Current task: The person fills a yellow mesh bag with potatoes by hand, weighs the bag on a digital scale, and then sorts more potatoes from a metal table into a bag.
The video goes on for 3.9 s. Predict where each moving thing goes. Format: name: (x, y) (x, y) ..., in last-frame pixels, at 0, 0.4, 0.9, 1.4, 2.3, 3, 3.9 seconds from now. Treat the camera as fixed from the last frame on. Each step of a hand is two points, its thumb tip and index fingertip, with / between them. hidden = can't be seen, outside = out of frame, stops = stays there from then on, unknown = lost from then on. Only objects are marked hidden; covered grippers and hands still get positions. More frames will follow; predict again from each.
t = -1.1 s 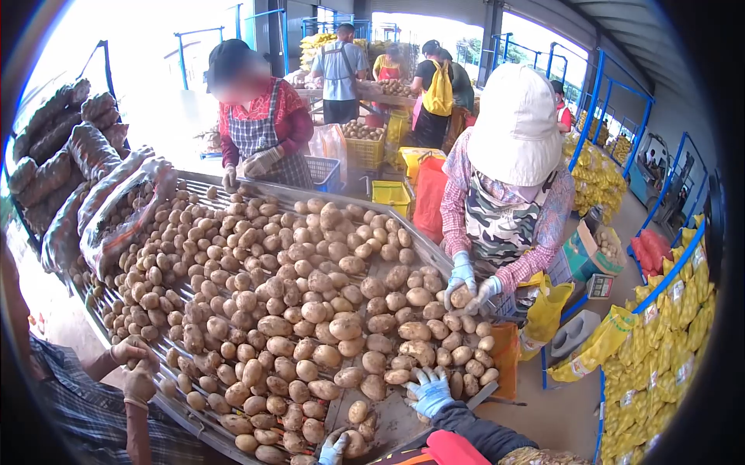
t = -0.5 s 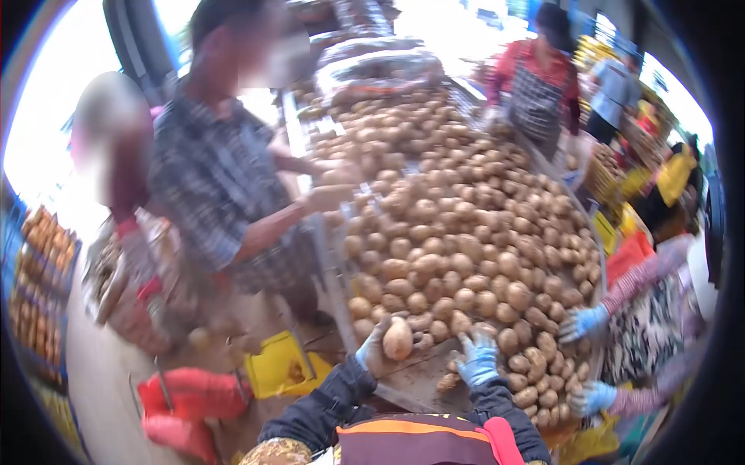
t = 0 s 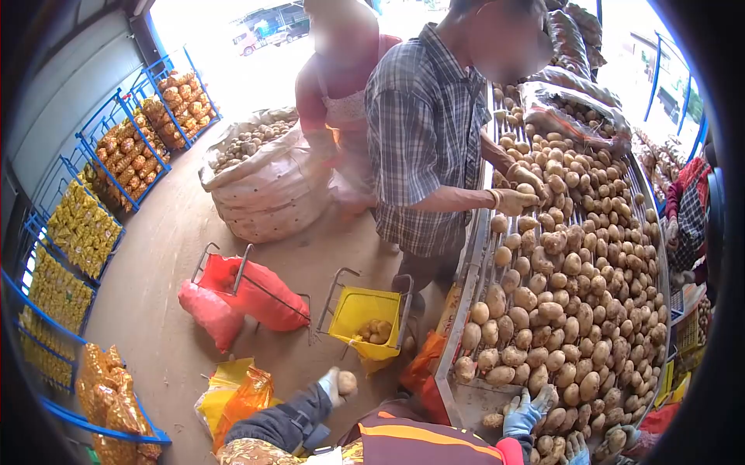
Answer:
large brown potato: (590, 386) (590, 386) (590, 386) (580, 399) (559, 426) (527, 410) (502, 413)
left hand: (336, 357)/(346, 368) (309, 218)/(318, 210) (537, 366)/(552, 354) (534, 399)/(553, 394) (541, 431)/(565, 402) (548, 387)/(545, 410) (519, 393)/(519, 410)
right hand: (517, 401)/(526, 393) (518, 397)/(531, 388) (532, 419)/(549, 413) (599, 365)/(617, 356) (583, 428)/(568, 419) (549, 402)/(546, 395) (524, 406)/(525, 394)

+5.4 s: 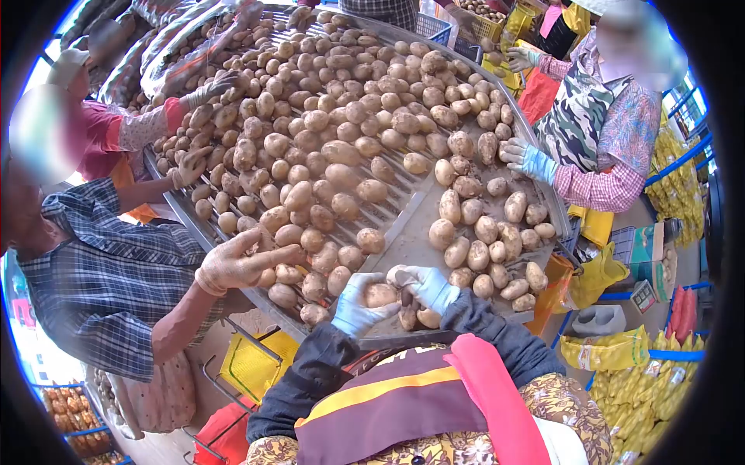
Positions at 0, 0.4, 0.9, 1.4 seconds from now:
large brown potato: (381, 296) (358, 296) (288, 339) hidden
left hand: (395, 306)/(379, 273) (375, 317)/(340, 273) (295, 352)/(272, 328) (326, 339)/(307, 309)
right hand: (398, 271)/(393, 281) (366, 307)/(355, 275) (388, 255)/(389, 241) (405, 309)/(396, 284)

